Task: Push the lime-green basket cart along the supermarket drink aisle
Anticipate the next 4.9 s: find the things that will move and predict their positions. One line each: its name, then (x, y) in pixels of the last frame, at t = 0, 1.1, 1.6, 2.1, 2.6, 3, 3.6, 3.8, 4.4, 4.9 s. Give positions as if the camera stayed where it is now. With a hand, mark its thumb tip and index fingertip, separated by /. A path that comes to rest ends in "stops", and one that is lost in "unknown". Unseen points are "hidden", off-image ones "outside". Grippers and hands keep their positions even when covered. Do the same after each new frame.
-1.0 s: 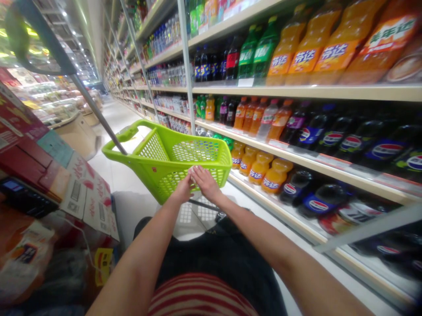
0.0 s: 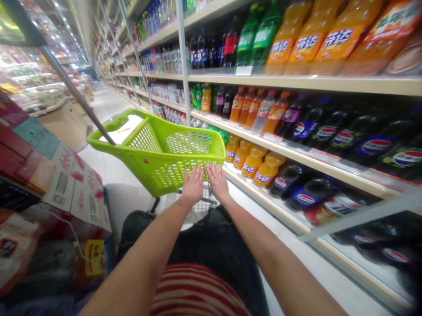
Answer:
small white wipe: (211, 169) (192, 160) (183, 161) (183, 167) (180, 159) (186, 147) (206, 149) (207, 154) (198, 152) (188, 156)
left hand: (199, 186)/(204, 171) (181, 185)/(184, 169) (173, 186)/(175, 170) (165, 183)/(167, 168) (155, 177)/(157, 163) (144, 176)/(146, 163) (179, 179)/(182, 163) (186, 178)/(190, 163) unknown
right hand: (213, 179)/(206, 168) (195, 168)/(189, 158) (189, 171)/(180, 161) (189, 175)/(180, 168) (187, 164)/(179, 156) (192, 155)/(185, 145) (209, 159)/(206, 147) (209, 166)/(205, 154) (202, 162)/(197, 152) (194, 167)/(187, 157)

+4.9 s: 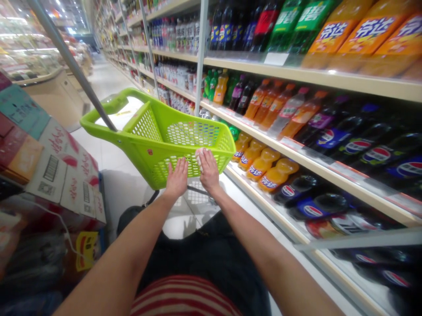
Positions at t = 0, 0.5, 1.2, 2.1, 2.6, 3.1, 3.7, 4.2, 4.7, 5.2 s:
small white wipe: (199, 154) (187, 166) (175, 168) (150, 151) (143, 157) (139, 161) (122, 160) (127, 146) (153, 159) (167, 163)
left hand: (183, 177)/(187, 162) (173, 178)/(177, 162) (159, 177)/(163, 162) (144, 178)/(145, 161) (133, 181)/(133, 163) (128, 182)/(127, 163) (117, 183)/(115, 162) (123, 179)/(120, 159) (141, 180)/(142, 163) (158, 178)/(161, 161)
right hand: (204, 167)/(198, 154) (193, 176)/(185, 166) (182, 176)/(172, 167) (158, 161)/(147, 152) (151, 167)/(140, 160) (147, 170)/(137, 163) (130, 170)/(120, 164) (137, 157)/(124, 148) (160, 169)/(149, 161) (174, 174)/(164, 166)

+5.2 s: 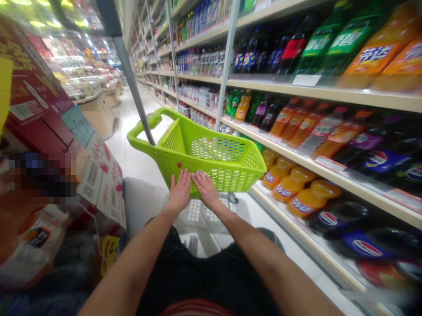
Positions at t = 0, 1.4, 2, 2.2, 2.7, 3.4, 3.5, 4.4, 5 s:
lime-green basket cart: (196, 157) (195, 157) (194, 156) (194, 154) (195, 154) (195, 164) (197, 168) (208, 174) (209, 175)
small white wipe: (194, 176) (227, 181) (244, 182) (257, 168) (266, 165) (239, 164) (242, 164) (192, 160) (197, 163)
left hand: (186, 189)/(190, 173) (217, 195)/(224, 180) (233, 195)/(241, 181) (235, 192)/(243, 178) (210, 175)/(216, 158) (187, 181)/(191, 161) (181, 180)/(184, 161) (175, 188)/(174, 164) (160, 177)/(155, 155)
right hand: (200, 186)/(191, 178) (231, 191)/(224, 180) (247, 194)/(241, 181) (258, 183)/(255, 169) (265, 179)/(265, 165) (243, 174)/(238, 162) (241, 174)/(237, 161) (195, 176)/(190, 160) (199, 176)/(193, 161)

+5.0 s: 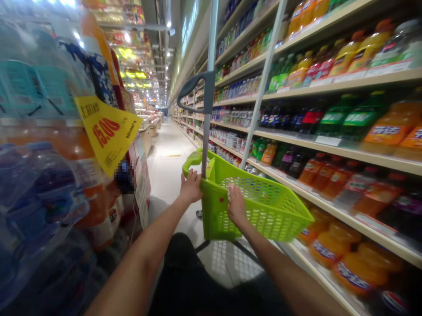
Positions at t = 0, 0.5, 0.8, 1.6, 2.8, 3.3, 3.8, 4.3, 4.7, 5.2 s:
lime-green basket cart: (241, 198) (246, 202) (246, 200) (242, 199) (241, 197) (242, 199) (232, 191) (219, 184) (212, 185) (206, 186)
small white wipe: (231, 188) (219, 183) (222, 182) (211, 128) (216, 180) (220, 186) (229, 186) (228, 181) (231, 176) (227, 176)
left hand: (202, 192)/(201, 175) (205, 194)/(206, 178) (210, 194)/(210, 179) (204, 192)/(203, 174) (196, 184)/(199, 173) (197, 187)/(196, 174) (207, 195)/(207, 180) (224, 195)/(226, 178) (221, 192)/(223, 175) (217, 192)/(221, 173)
right hand: (231, 199)/(228, 185) (221, 195)/(217, 181) (226, 196)/(222, 180) (216, 145)/(206, 130) (220, 191)/(210, 181) (224, 197)/(220, 185) (230, 198)/(228, 181) (229, 196)/(227, 179) (234, 188)/(229, 174) (232, 190)/(225, 175)

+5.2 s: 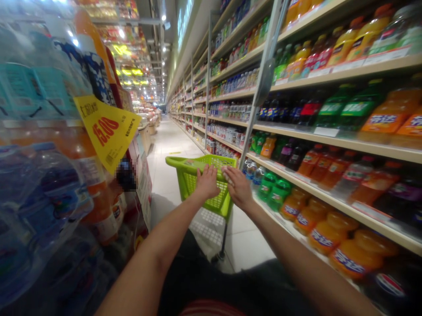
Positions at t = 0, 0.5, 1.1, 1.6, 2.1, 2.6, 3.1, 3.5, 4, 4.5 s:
lime-green basket cart: (206, 181) (208, 179) (208, 179) (209, 179) (209, 179) (211, 181) (213, 184) (222, 186) (227, 186) (229, 187)
small white wipe: (226, 170) (221, 167) (234, 166) (231, 166) (237, 170) (215, 166) (227, 169) (212, 165) (212, 166) (217, 167)
left hand: (216, 186)/(220, 168) (211, 184)/(208, 165) (213, 186)/(214, 167) (217, 186)/(214, 167) (239, 174)/(237, 164) (212, 172)/(216, 164) (230, 176)/(230, 168) (208, 171)/(212, 162) (209, 172)/(213, 165) (212, 176)/(217, 169)
right hand: (231, 183)/(224, 169) (226, 181)/(220, 167) (235, 179)/(231, 165) (233, 179)/(227, 164) (233, 179)/(242, 161) (234, 184)/(236, 170) (231, 185)/(233, 167) (242, 189)/(246, 171) (249, 189)/(252, 172) (236, 184)/(239, 172)

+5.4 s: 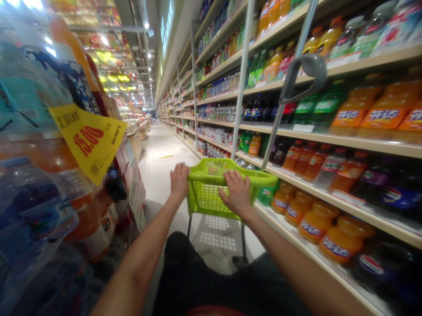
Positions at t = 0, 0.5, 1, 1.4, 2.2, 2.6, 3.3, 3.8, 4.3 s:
small white wipe: (185, 168) (190, 168) (191, 168) (214, 168) (218, 167) (213, 166) (215, 173) (231, 175) (237, 168)
left hand: (185, 174)/(189, 168) (191, 170)/(194, 169) (191, 169)/(193, 166) (212, 172)/(216, 168) (218, 172)/(221, 168) (213, 169)/(216, 164) (215, 185)/(210, 168) (217, 188)/(208, 169) (212, 185)/(206, 168)
right hand: (221, 187)/(223, 173) (222, 189)/(224, 174) (230, 185)/(233, 172) (231, 186)/(234, 172) (229, 187)/(233, 171) (230, 186)/(232, 172) (212, 177)/(212, 166) (230, 179)/(229, 170) (237, 179)/(233, 171)

